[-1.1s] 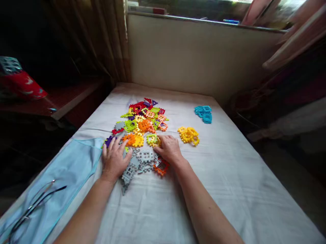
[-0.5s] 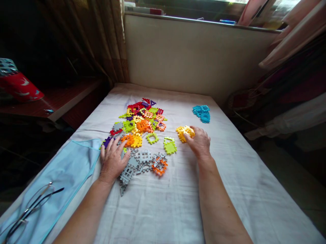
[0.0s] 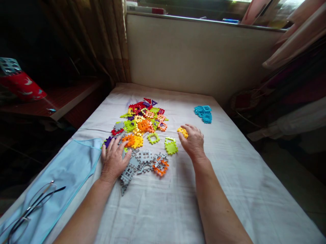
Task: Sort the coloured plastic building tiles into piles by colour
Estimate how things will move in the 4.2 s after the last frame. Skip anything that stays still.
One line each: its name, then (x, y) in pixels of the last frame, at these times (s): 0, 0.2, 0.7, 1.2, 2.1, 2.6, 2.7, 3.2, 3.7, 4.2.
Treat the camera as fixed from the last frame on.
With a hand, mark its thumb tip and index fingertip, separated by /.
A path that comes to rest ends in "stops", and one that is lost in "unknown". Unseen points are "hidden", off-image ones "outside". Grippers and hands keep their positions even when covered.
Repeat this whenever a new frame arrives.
yellow tile: (138, 141) (138, 141) (140, 143) (159, 134) hidden hidden hidden hidden hidden hidden
yellow tile: hidden hidden hidden (137, 142) (137, 142) (135, 142) (136, 141) (138, 143) (148, 135) (203, 140)
left hand: (128, 150)/(127, 142) (129, 150)/(129, 143) (130, 151)/(131, 144) (129, 151)/(129, 145) (130, 151)/(130, 152) (130, 151)/(131, 153) (130, 151)/(131, 153) (131, 151)/(131, 153) (131, 151)/(131, 151) (131, 150)/(131, 146)
right hand: (180, 133)/(180, 127) (154, 141)/(152, 136) (135, 150)/(140, 143) (159, 137)/(162, 134) (172, 132)/(171, 130) (138, 145)/(138, 142) (138, 145)/(138, 141) (140, 148)/(140, 140) (148, 139)/(150, 131) (201, 141)/(206, 140)

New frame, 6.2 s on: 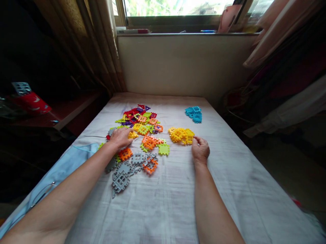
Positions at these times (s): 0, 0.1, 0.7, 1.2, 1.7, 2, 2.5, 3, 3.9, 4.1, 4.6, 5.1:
yellow tile: (133, 135) (133, 136) (144, 139) (185, 144) (185, 145) hidden hidden hidden hidden hidden hidden hidden
yellow tile: hidden hidden hidden (129, 138) (129, 138) (130, 138) (149, 131) (187, 134) hidden hidden hidden hidden
yellow tile: hidden hidden hidden hidden hidden hidden hidden hidden (137, 126) (137, 126) (136, 125) (175, 134)
left hand: (131, 139)/(132, 133) (131, 140)/(131, 137) (148, 139)/(147, 138) (185, 145)/(185, 145) (158, 139)/(159, 138) (133, 140)/(130, 135) (148, 134)/(146, 135) (186, 136)/(185, 135) (136, 141)/(137, 140) (133, 134)/(130, 137) (138, 128)/(133, 123) (177, 138)/(175, 128)
right hand: (195, 139)/(192, 137) (195, 139)/(192, 137) (196, 139)/(193, 137) (201, 138)/(198, 135) (199, 138)/(196, 136) (199, 138)/(196, 136) (198, 138)/(195, 136) (199, 137)/(195, 135) (197, 138)/(194, 136) (197, 138)/(194, 136) (198, 138)/(195, 136) (205, 138)/(202, 136)

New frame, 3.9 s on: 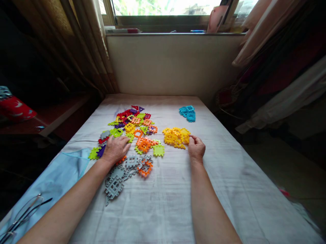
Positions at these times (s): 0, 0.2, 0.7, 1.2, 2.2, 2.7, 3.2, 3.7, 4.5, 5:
yellow tile: (130, 128) (130, 128) (130, 127) (169, 134) hidden hidden hidden hidden hidden hidden
yellow tile: hidden hidden hidden (131, 130) (132, 130) (133, 129) (133, 129) (168, 131) hidden hidden
left hand: (129, 144)/(131, 142) (126, 137)/(123, 140) (132, 130)/(127, 125) (171, 139)/(169, 129) (131, 134)/(130, 133) (132, 132)/(132, 130) (130, 131)/(129, 131) (163, 126)/(165, 127) (117, 122)/(116, 118) (122, 124)/(118, 123)
right hand: (191, 138)/(188, 136) (191, 138)/(188, 136) (192, 137)/(189, 136) (198, 137)/(196, 135) (196, 137)/(193, 135) (196, 136)/(193, 135) (196, 136)/(193, 135) (195, 136)/(192, 135) (193, 137)/(191, 135) (192, 137)/(190, 136)

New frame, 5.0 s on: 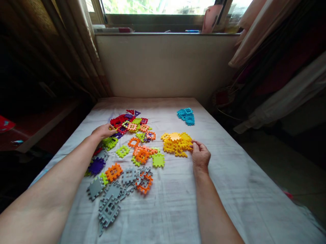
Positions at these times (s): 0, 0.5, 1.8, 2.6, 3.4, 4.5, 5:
pile of yellow tiles: (177, 144) (177, 144) (182, 142) (191, 141) (203, 135) (198, 134) (198, 134)
yellow tile: (112, 127) (107, 137) hidden hidden hidden hidden hidden
left hand: (117, 131)/(113, 130) (110, 139)/(101, 140) (153, 169)/(154, 156) (153, 170)/(154, 158) (152, 170)/(153, 158) (151, 163)/(152, 153) (123, 204)/(113, 176)
right hand: (194, 143)/(191, 141) (194, 142)/(191, 141) (162, 148)/(163, 138) (166, 144)/(170, 140) (181, 131)/(183, 129) (170, 147)/(170, 138) (146, 168)/(146, 157)

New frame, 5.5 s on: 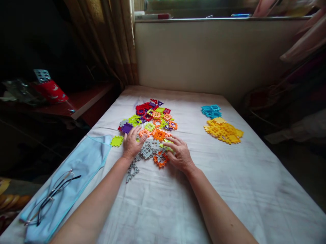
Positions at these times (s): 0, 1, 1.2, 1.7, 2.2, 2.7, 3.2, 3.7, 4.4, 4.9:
grey triangular tile: (132, 172) (132, 172) (132, 172) (135, 173) (192, 138) (189, 136) (189, 136) (189, 136) hidden hidden
grey square frame tile: hidden (165, 155) (165, 155) (165, 155) (165, 155) (164, 157) (160, 161) (167, 155) (191, 138) (191, 137)
left hand: (146, 135)/(142, 128) (129, 128)/(132, 128) (128, 128)/(132, 128) (129, 128)/(133, 128) (130, 128)/(133, 128) stops
right hand: (169, 151)/(162, 145) (175, 141)/(172, 141) (143, 168)/(139, 164) (137, 177)/(137, 175) (189, 137)/(189, 136) (159, 155)/(161, 154) (158, 164)/(155, 165) (169, 160)/(166, 155) (197, 136)/(195, 134) (170, 143)/(165, 140)

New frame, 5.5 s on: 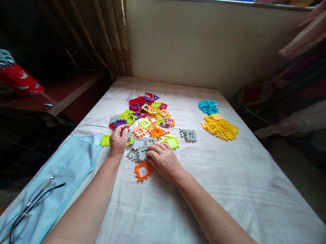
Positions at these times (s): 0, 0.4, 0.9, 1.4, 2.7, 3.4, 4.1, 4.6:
grey square window tile: (143, 152) (145, 150) (188, 133) hidden (189, 135) (189, 135) hidden hidden
grey triangular tile: (151, 159) (151, 159) (151, 159) (151, 159) hidden (196, 137) (196, 137) hidden
grey square window tile: (151, 142) (151, 142) (151, 142) (151, 142) (151, 142) (151, 142) (166, 132) (193, 131)
right hand: (148, 160)/(145, 156) (149, 157)/(147, 154) (197, 131)/(193, 131) (184, 134)/(181, 134) unknown

